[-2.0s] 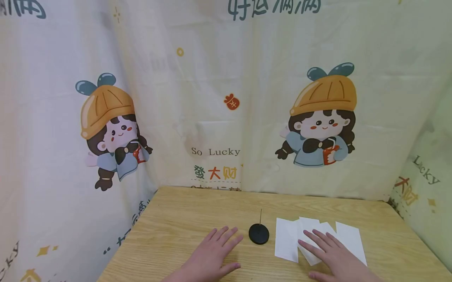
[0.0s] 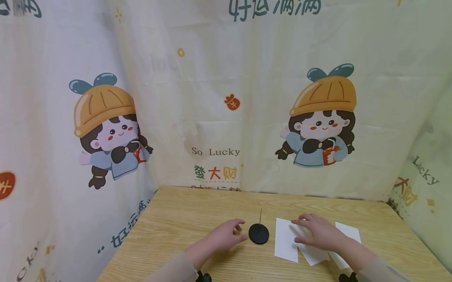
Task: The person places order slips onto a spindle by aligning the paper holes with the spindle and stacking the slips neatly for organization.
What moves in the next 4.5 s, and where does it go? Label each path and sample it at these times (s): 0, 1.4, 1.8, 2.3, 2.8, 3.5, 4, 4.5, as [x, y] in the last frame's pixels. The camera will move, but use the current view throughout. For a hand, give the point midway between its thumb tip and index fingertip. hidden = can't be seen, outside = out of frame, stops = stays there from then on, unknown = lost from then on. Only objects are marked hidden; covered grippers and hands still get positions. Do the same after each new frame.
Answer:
left hand: [246, 233] [255, 235] stops
right hand: [295, 235] [290, 232] [290, 233] [288, 233] [288, 232] [289, 230] [292, 224] [294, 217]

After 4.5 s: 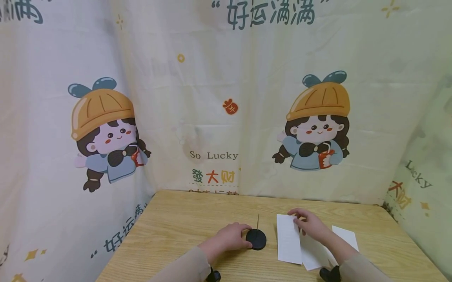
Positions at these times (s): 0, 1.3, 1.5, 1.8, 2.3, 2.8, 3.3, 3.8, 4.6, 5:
white paper order slip: [289, 239] [292, 239] [289, 237] [286, 234] [275, 233] [270, 232] [267, 232] stops
left hand: [253, 241] [249, 235] [248, 231] [248, 223] [254, 215] [259, 213] stops
right hand: [292, 220] [290, 216] [288, 214] [285, 211] [275, 210] [270, 210] stops

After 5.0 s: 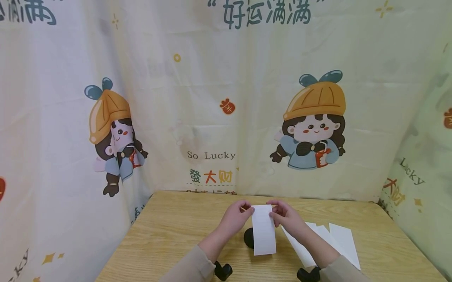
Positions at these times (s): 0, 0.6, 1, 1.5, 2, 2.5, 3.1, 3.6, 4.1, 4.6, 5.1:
white paper order slip: [263, 230] [263, 231] [264, 231] [264, 232] [266, 238] [267, 244] [267, 249] [267, 253] stops
left hand: [255, 211] [254, 211] [254, 212] [254, 214] [254, 219] [253, 225] [253, 232] [252, 237] [252, 237] [251, 237] [250, 240]
right hand: [269, 210] [271, 217] [271, 217] [270, 218] [271, 222] [271, 229] [271, 235] [270, 238] [270, 240] [271, 240] [291, 235]

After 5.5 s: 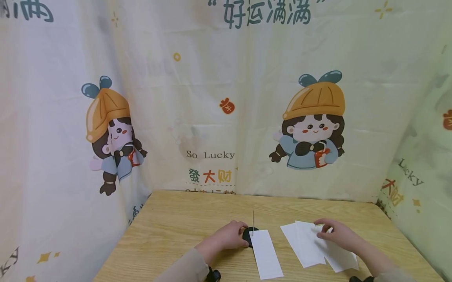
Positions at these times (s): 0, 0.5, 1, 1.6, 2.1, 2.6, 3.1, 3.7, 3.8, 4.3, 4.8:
white paper order slip: [333, 253] [333, 253] [333, 253] [338, 244] [339, 245] [338, 239] [337, 239] [326, 241] [322, 242] [305, 247] [288, 242]
left hand: [249, 240] [249, 240] [249, 240] [249, 239] [249, 239] [249, 240] [249, 240] [248, 239] [248, 238] [248, 231] [250, 221]
right hand: [317, 232] [323, 232] [322, 234] [323, 235] [323, 228] [326, 226] [326, 221] [311, 216] [306, 215] [292, 213] [280, 210]

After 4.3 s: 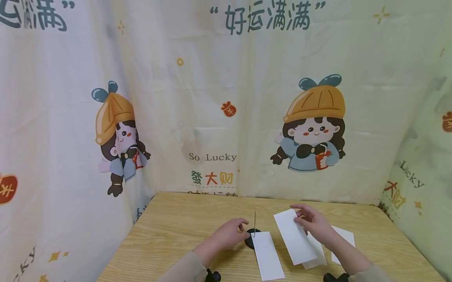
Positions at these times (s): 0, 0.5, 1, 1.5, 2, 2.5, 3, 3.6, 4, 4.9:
white paper order slip: [295, 236] [281, 232] [270, 230] [266, 230] stops
left hand: [249, 233] [251, 222] [253, 214] stops
right hand: [293, 215] [282, 212] [274, 210] [269, 210] [268, 212] [269, 211] [269, 212] [269, 213] [271, 214] [272, 217]

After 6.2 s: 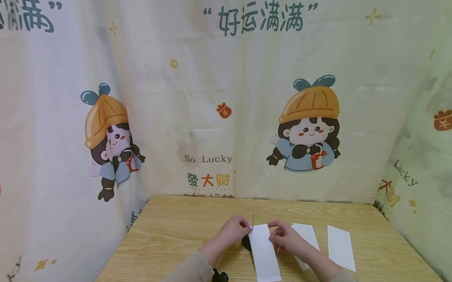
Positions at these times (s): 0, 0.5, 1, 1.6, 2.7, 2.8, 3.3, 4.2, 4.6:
right hand: [268, 235] [268, 241] [268, 243] [268, 242] [309, 234] stops

